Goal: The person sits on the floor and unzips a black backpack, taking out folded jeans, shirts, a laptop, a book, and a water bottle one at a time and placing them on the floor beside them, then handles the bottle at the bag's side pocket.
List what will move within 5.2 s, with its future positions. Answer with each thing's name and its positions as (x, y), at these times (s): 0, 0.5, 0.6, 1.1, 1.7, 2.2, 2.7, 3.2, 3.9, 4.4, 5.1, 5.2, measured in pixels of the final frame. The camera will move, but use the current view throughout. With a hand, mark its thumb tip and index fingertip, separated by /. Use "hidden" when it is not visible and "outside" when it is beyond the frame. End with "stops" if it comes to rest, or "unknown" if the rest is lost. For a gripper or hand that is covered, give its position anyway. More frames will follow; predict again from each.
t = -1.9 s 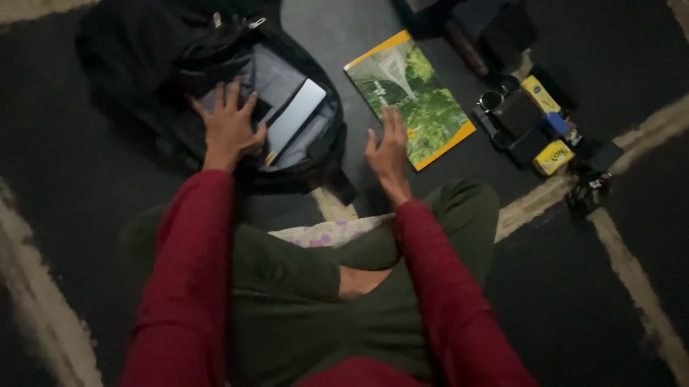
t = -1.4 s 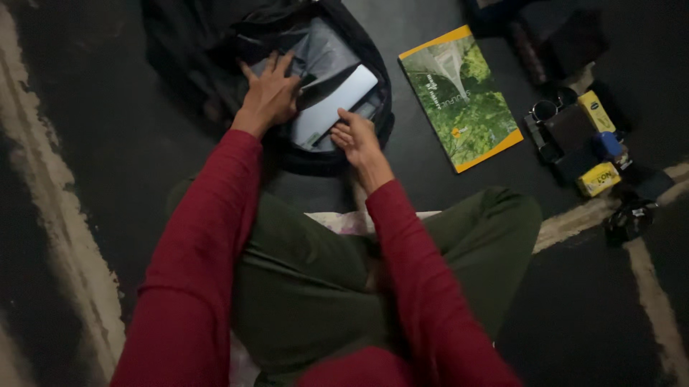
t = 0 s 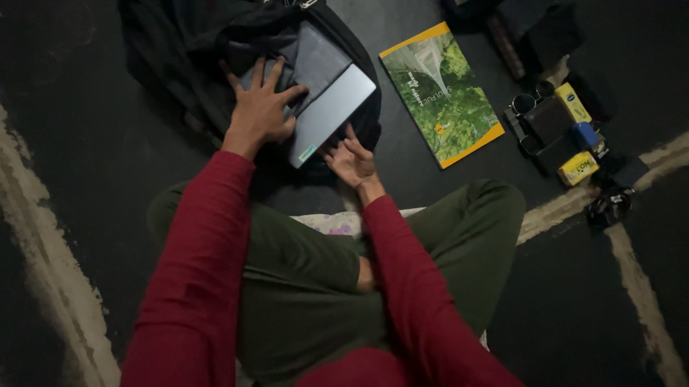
silver laptop: (332, 114) (328, 123) (328, 122) (335, 112) (345, 116) (341, 113) (342, 113) (342, 116) (322, 104) (330, 115) (341, 121) (348, 122)
black backpack: (248, 70) (245, 71) (247, 71) (241, 62) (241, 62) (238, 73) (247, 87) (249, 84) (223, 69) (217, 63) (220, 59) (221, 59)
left hand: (291, 120)/(304, 88) (296, 122)/(304, 87) (295, 125)/(305, 89) (298, 114)/(307, 81) (303, 112)/(308, 79) (282, 126)/(296, 80) (287, 125)/(297, 82) (288, 128)/(298, 83) (266, 111)/(275, 67) (265, 110)/(274, 68) (275, 105)/(280, 68) (275, 105)/(279, 68)
right hand: (346, 143)/(340, 114) (352, 139)/(338, 124) (350, 135)/(340, 137) (354, 114)/(350, 100) (369, 119)/(368, 116) (368, 130)/(378, 116) (321, 156)/(327, 127) (356, 143)/(363, 141) (338, 133)/(343, 130) (353, 148)/(359, 150) (360, 151)/(359, 143) (371, 155)/(370, 146)

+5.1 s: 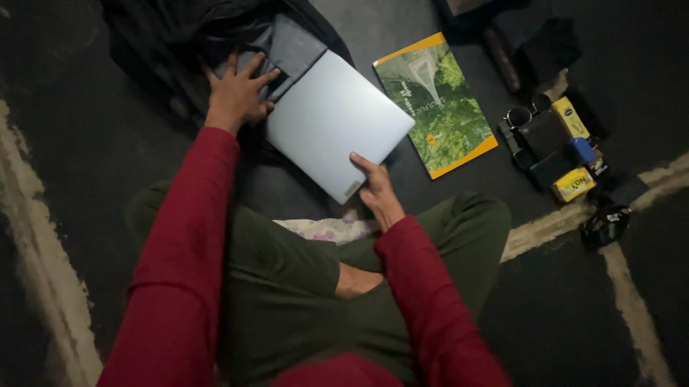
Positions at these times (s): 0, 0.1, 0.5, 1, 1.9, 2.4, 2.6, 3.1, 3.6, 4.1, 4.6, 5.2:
silver laptop: (337, 125) (343, 126) (376, 140) (431, 135) (457, 96) (451, 97) (451, 98) (456, 96) (457, 95) (463, 93) (457, 92) (447, 107)
black backpack: (221, 60) (222, 60) (218, 48) (226, 40) (261, 45) (261, 45) (261, 45) (261, 45) (261, 45) (261, 45) (261, 45) (251, 63)
left hand: (273, 107)/(278, 71) (272, 107)/(277, 71) (276, 106)/(283, 69) (310, 86)/(305, 70) (424, 102)/(410, 94) (419, 124)/(406, 108) (419, 123)/(406, 109) (420, 116)/(409, 106) (414, 111)/(402, 106) (414, 110)/(404, 110) (414, 114)/(406, 109) (302, 142)/(306, 101)
right hand: (354, 156)/(355, 148) (365, 160)/(365, 151) (416, 182)/(416, 169) (459, 185)/(457, 175) (476, 140)/(471, 137) (479, 143)/(474, 147) (475, 144)/(472, 150) (467, 149)/(479, 162) (466, 150)/(488, 162) (432, 138)/(461, 115) (425, 142)/(454, 116) (363, 151)/(368, 127)

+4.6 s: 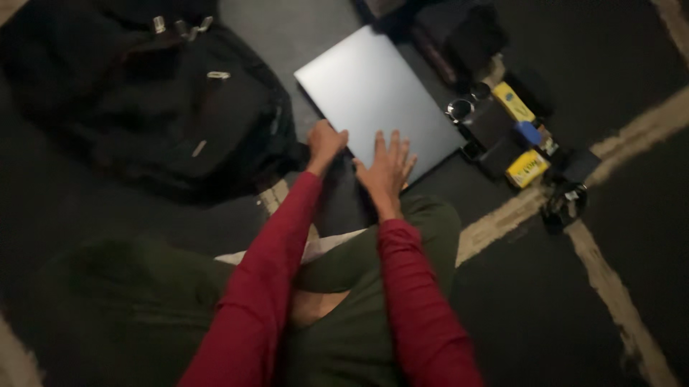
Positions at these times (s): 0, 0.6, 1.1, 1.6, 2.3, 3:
silver laptop: (379, 106) (365, 126) stops
black backpack: (156, 95) (162, 106) (174, 104) (182, 113) (192, 122) (184, 99)
left hand: (346, 132)/(338, 128) (213, 185)/(203, 144) (216, 189)/(210, 150) (203, 177)/(200, 148) (206, 166)/(192, 146) (73, 141)/(80, 122)
right hand: (356, 161)/(381, 131) (284, 183)/(283, 159) (243, 207)/(233, 184) (233, 210)/(230, 184) (207, 207)/(209, 194) (194, 151)/(189, 132)

